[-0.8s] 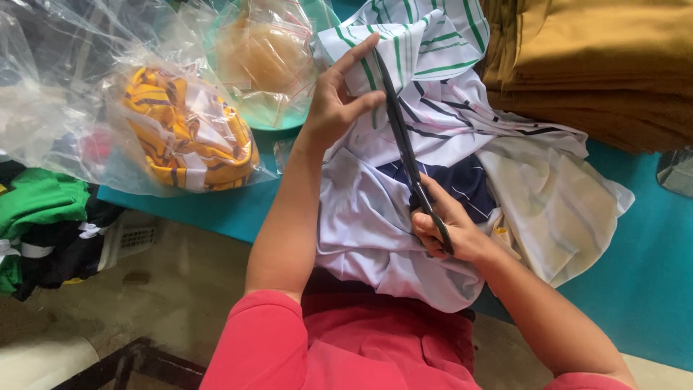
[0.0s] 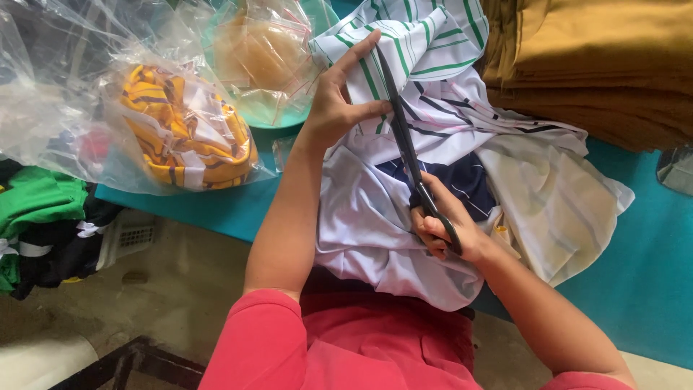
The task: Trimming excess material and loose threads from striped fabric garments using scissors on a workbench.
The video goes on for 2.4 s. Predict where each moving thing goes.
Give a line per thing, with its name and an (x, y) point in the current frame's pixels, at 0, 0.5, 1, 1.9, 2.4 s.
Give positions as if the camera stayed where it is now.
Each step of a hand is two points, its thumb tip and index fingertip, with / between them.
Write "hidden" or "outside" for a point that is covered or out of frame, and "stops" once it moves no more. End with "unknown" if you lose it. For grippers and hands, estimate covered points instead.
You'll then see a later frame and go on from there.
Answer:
left hand: (394, 106)/(378, 37) (394, 109)/(376, 35) (377, 87)/(367, 33) (394, 107)/(377, 35) (373, 89)/(366, 33)

